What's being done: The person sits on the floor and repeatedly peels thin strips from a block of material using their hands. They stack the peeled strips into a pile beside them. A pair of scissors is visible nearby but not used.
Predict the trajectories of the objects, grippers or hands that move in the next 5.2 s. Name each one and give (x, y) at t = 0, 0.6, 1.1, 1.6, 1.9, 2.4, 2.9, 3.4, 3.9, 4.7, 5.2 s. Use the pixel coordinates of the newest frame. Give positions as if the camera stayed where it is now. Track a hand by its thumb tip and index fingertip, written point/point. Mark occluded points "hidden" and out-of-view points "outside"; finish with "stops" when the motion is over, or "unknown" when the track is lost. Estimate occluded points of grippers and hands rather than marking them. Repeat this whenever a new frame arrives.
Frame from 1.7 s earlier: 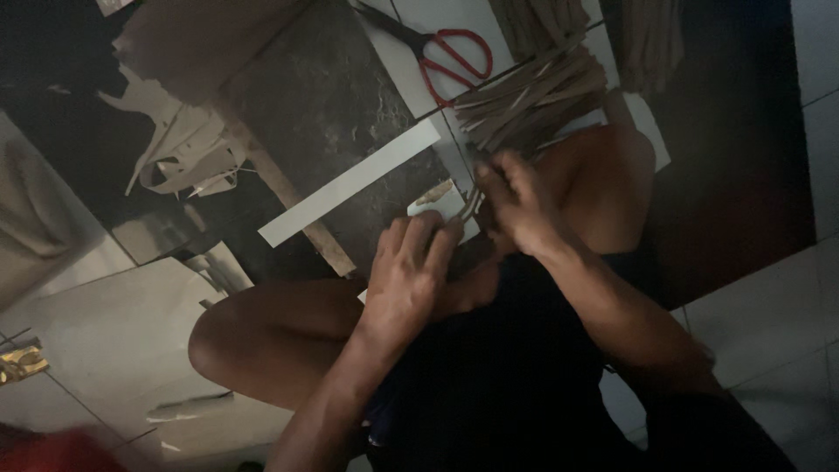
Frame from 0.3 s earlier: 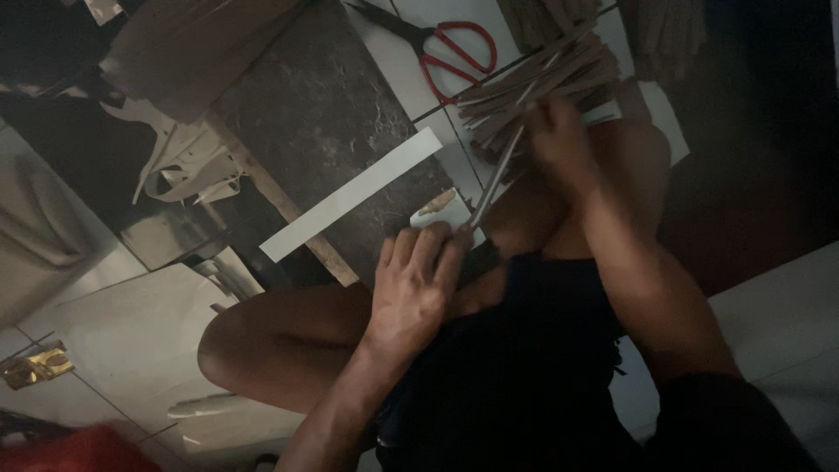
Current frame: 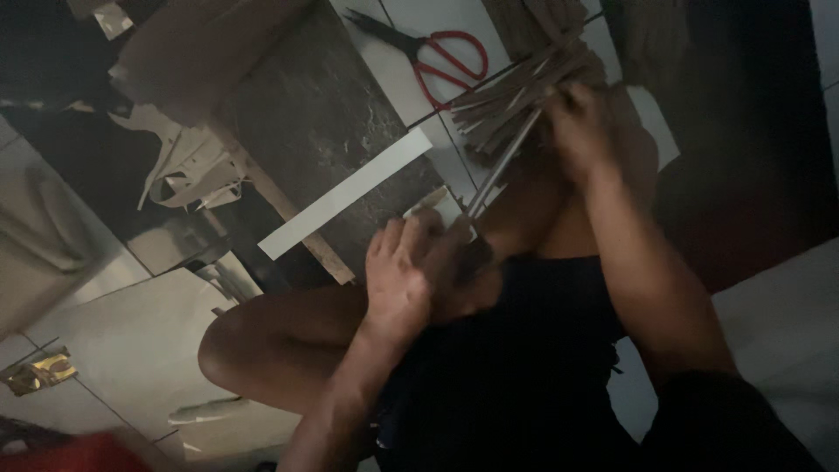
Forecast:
thin white and brown strip: (503, 163) (551, 117) hidden hidden hidden hidden hidden hidden hidden hidden hidden
thin white and brown strip: (346, 193) (341, 195) (342, 202) (369, 225) (350, 290) (346, 287) (372, 301) (453, 219) (471, 203) (485, 181) (517, 147)
left hand: (456, 252)/(467, 218) (397, 205)/(392, 168) (392, 192)/(390, 160) (393, 241)/(409, 208) (439, 260)/(438, 233) (427, 262)/(444, 231) (442, 248)/(456, 218) (439, 255)/(450, 227) (446, 258)/(450, 224) (445, 251)/(456, 223) (451, 248)/(464, 217)
right hand: (554, 92)/(564, 85) (604, 80)/(602, 73) (629, 55)/(623, 62) (488, 183)/(483, 167) (476, 214)/(459, 197) (484, 216)/(463, 217) (468, 195)/(468, 188) (475, 178)/(471, 180) (490, 147)/(490, 153) (509, 115)/(511, 122) (579, 68)/(580, 66)

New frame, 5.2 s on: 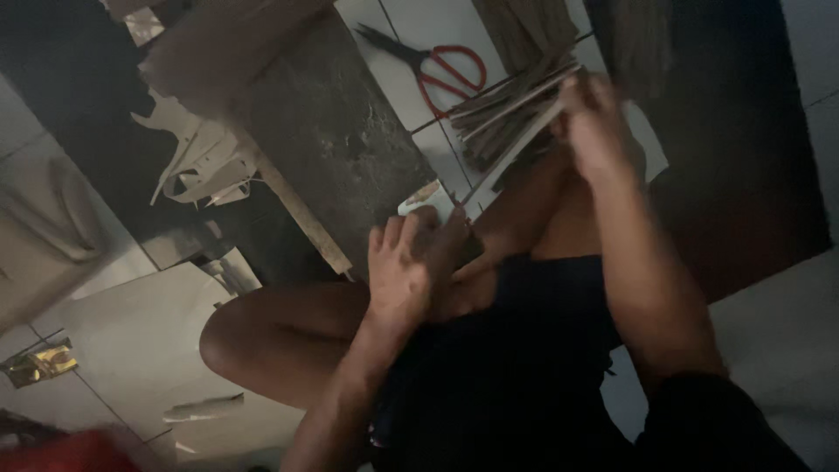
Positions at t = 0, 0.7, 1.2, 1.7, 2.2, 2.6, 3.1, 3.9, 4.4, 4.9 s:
thin white and brown strip: (513, 151) (335, 273) (353, 272) (355, 268) (370, 290) (455, 223) (463, 219) (475, 203) (486, 196) (511, 168)
left hand: (449, 242)/(461, 211) (432, 244)/(416, 200) (428, 253)/(440, 224) (427, 258)/(443, 227) (446, 255)/(453, 217) (437, 258)/(450, 225) (436, 251)/(450, 226) (451, 261)/(451, 225) (444, 249)/(458, 224) (452, 242)/(468, 217)
right hand: (570, 81)/(571, 81) (477, 221)/(465, 199) (480, 221)/(457, 210) (489, 228)/(457, 221) (467, 196)/(466, 198) (471, 189)/(467, 194) (476, 180)/(477, 187) (489, 156)/(492, 158) (515, 137)/(516, 139) (558, 105)/(555, 109)

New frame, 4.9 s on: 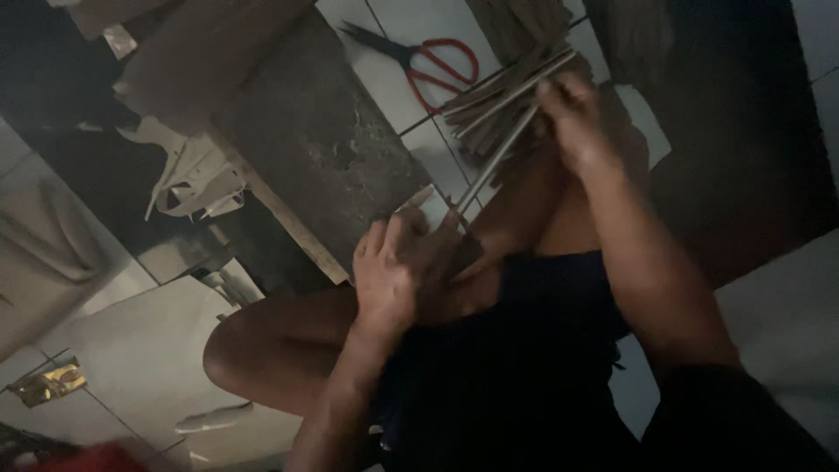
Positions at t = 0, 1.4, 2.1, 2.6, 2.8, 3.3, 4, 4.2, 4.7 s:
thin white and brown strip: (498, 157) hidden (309, 286) (334, 286) (333, 287) (355, 319) (451, 213) (455, 203) (466, 185)
left hand: (440, 240)/(454, 212) (244, 95)/(231, 50) (400, 273)/(402, 223) (419, 242)/(420, 222) (410, 255)/(424, 231) (423, 252)/(429, 223) stops
right hand: (543, 86)/(541, 91) (587, 105)/(593, 104) (452, 214)/(432, 195) (464, 210)/(443, 203) (462, 212)/(443, 212) (443, 193)/(441, 191) (461, 162)/(465, 167) (468, 153)/(473, 153) (483, 127)/(486, 125)

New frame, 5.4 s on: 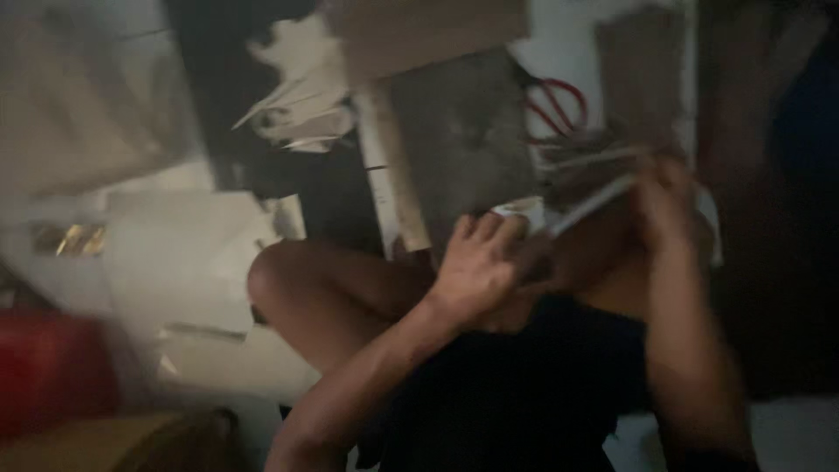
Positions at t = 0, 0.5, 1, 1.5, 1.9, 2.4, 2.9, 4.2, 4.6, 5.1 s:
thin white and brown strip: (589, 206) (532, 213) (405, 242) (413, 249) (416, 242) (417, 274) (523, 238) (532, 232) stops
left hand: (540, 282)/(547, 241) (531, 208)/(527, 180) (482, 258)/(499, 223) (499, 245)/(506, 227) (489, 252)/(514, 230) (506, 258)/(528, 228) (500, 258)/(525, 237) (507, 250)/(522, 237) stops
right hand: (646, 164)/(646, 168) (552, 316)/(565, 303) (534, 234)/(532, 217) (539, 234)/(528, 219) (550, 233)/(530, 227) (538, 222)/(535, 221) (538, 217)/(533, 229) (542, 197)/(537, 207) (543, 194)/(538, 201) (545, 190)/(542, 200)

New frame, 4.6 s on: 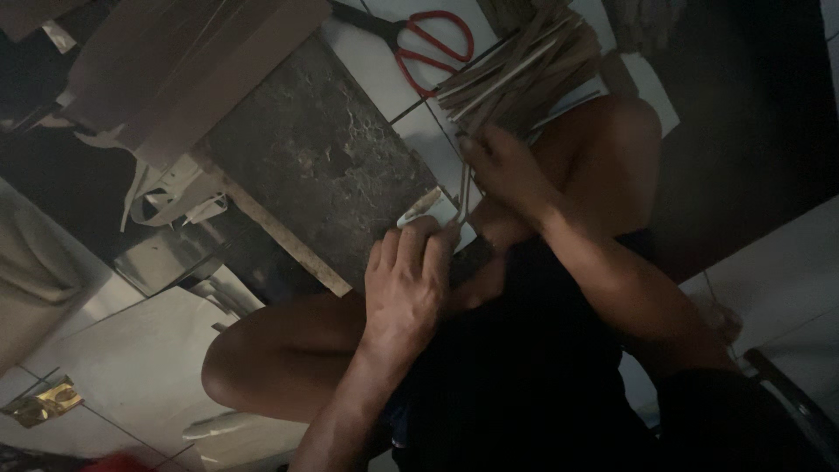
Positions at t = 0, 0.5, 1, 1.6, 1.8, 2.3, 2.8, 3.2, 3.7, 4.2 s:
thin white and brown strip: (464, 199) (468, 187) (477, 176) (538, 163) (586, 202) (575, 109) hidden hidden hidden hidden
thin white and brown strip: hidden hidden hidden hidden hidden hidden hidden hidden (188, 43) (325, 308)
left hand: (442, 247)/(447, 229) (442, 244)/(451, 228) (455, 254)/(456, 230) (460, 253)/(456, 234) (521, 265)/(514, 233) (448, 246)/(420, 199) (238, 152)/(181, 78) (262, 116)/(242, 62) (244, 96)/(223, 38) (405, 291)/(417, 253)
right hand: (464, 143)/(465, 147) (470, 127)/(473, 134) (496, 99)/(505, 88) (629, 57)/(616, 73) (662, 116)/(645, 126) (694, 110)/(688, 94) (608, 71)/(617, 52) (636, 143)/(639, 132) (569, 169)/(572, 158) (485, 221)/(470, 199)

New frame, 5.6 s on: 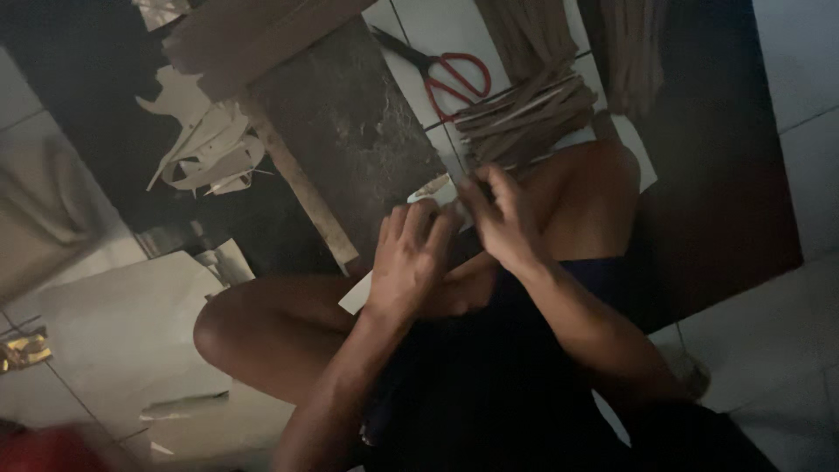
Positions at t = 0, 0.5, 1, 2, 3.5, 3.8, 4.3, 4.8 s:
thin white and brown strip: (363, 291) (453, 210) (467, 204) (490, 178) (351, 263) (351, 262) (363, 284) (449, 224)
left hand: (441, 238)/(451, 210) (440, 250)/(447, 215) (437, 242)/(450, 217) (454, 248)/(458, 214) (435, 238)/(441, 215) (429, 257)/(443, 225) (440, 247)/(452, 213) (435, 256)/(447, 220)
right hand: (465, 186)/(463, 192) (472, 175)/(468, 182) (482, 160)/(484, 153) (519, 135)/(518, 135) (474, 218)/(458, 206) (469, 217)/(458, 216) (460, 202)/(458, 203) (466, 195)/(463, 207)

